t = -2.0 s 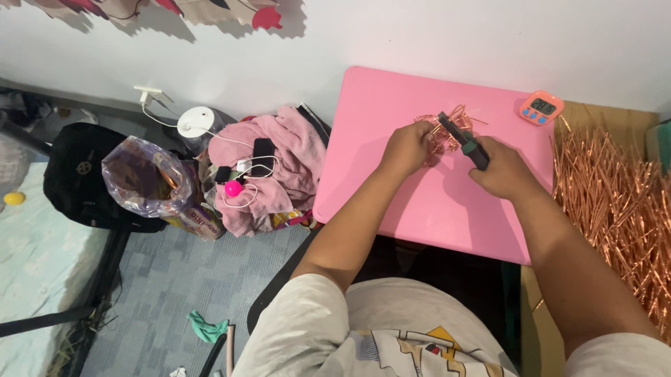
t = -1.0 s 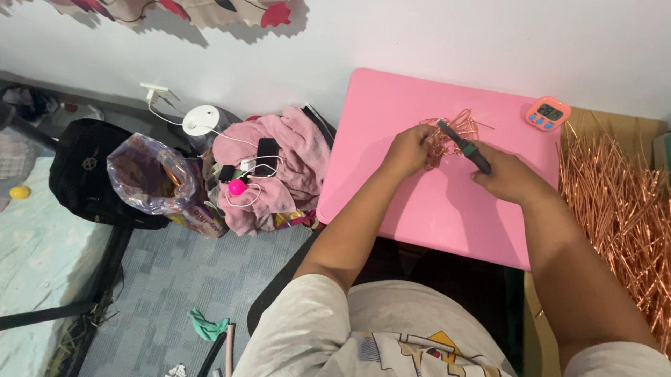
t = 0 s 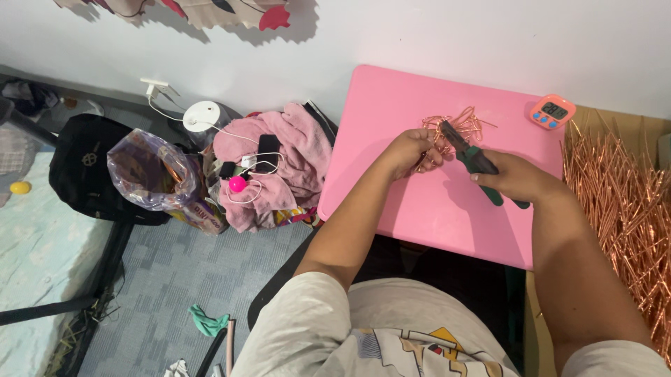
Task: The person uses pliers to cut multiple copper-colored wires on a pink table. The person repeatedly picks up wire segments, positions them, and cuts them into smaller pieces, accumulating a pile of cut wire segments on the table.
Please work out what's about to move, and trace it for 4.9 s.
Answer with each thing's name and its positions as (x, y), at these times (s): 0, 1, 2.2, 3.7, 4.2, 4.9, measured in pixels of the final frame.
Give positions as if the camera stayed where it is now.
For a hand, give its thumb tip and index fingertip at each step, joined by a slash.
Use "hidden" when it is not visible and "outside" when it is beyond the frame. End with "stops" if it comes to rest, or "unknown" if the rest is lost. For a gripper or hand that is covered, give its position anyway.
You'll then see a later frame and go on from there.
green-handled pliers: (471, 156) (471, 160) (473, 154) (477, 132) (473, 155) (460, 157)
short copper wire piece: (428, 152) (422, 99) (437, 137) (423, 122) (434, 124) (428, 125)
left hand: (432, 140)/(442, 147) (426, 116)/(425, 119) (436, 135)/(435, 151) (414, 131)/(422, 138) (427, 127)/(432, 137) (422, 124)/(423, 138)
right hand: (472, 179)/(474, 170) (473, 180)/(464, 166) (466, 180)/(469, 169) (501, 155)/(494, 121) (483, 178)/(469, 173) (460, 178)/(450, 170)

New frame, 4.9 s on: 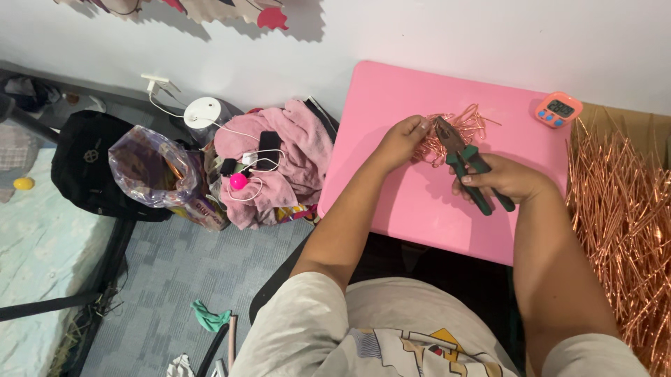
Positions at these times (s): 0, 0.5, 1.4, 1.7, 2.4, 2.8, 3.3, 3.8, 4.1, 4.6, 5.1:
green-handled pliers: (464, 157) (471, 150) (486, 140) (485, 138) (479, 148) (482, 149) (476, 148) (479, 147) (482, 147) (480, 148) (510, 162)
short copper wire piece: (432, 124) (436, 124) (445, 128) (443, 125) (445, 133) (447, 133) (445, 131) (448, 131) (444, 131) (432, 136) hidden
left hand: (426, 123)/(427, 137) (430, 124)/(430, 132) (447, 136)/(446, 142) (449, 128)/(444, 140) (446, 138)/(445, 146) (451, 137)/(444, 147) (452, 150)/(443, 147) (452, 140)/(445, 144) (443, 134)/(450, 138) (427, 140)/(430, 134) (434, 145)/(438, 139)
right hand: (464, 178)/(454, 170) (469, 168)/(470, 153) (483, 153)/(501, 144) (481, 153)/(504, 160) (476, 172)/(482, 168) (478, 181)/(489, 148) (474, 177)/(478, 155) (476, 169)/(482, 146) (478, 168)/(483, 139) (485, 175)/(485, 153) (495, 182)/(524, 162)

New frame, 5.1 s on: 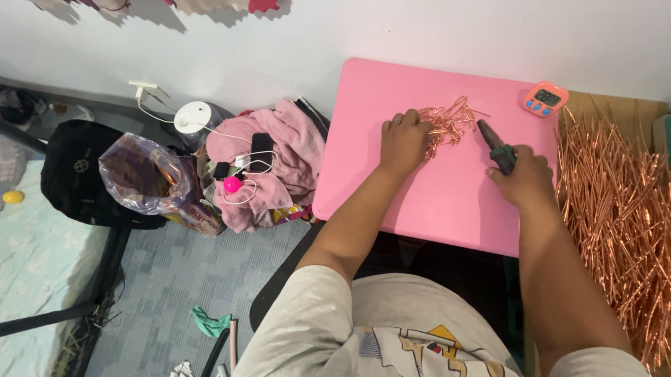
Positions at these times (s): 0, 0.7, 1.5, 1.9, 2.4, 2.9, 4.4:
green-handled pliers: (499, 151) (498, 154) (493, 143) (513, 146) stops
left hand: (424, 137)/(428, 131) (416, 153)/(420, 144) (446, 119)/(449, 121) (446, 123)/(446, 116) (458, 141)/(462, 128) (493, 168)/(500, 157) (492, 167)/(503, 142)
right hand: (486, 172)/(514, 150) (485, 178)/(515, 151) (476, 142)/(486, 124) (497, 133)/(499, 128) (557, 167)/(571, 170) (548, 165)/(563, 161) (540, 157)/(537, 152)

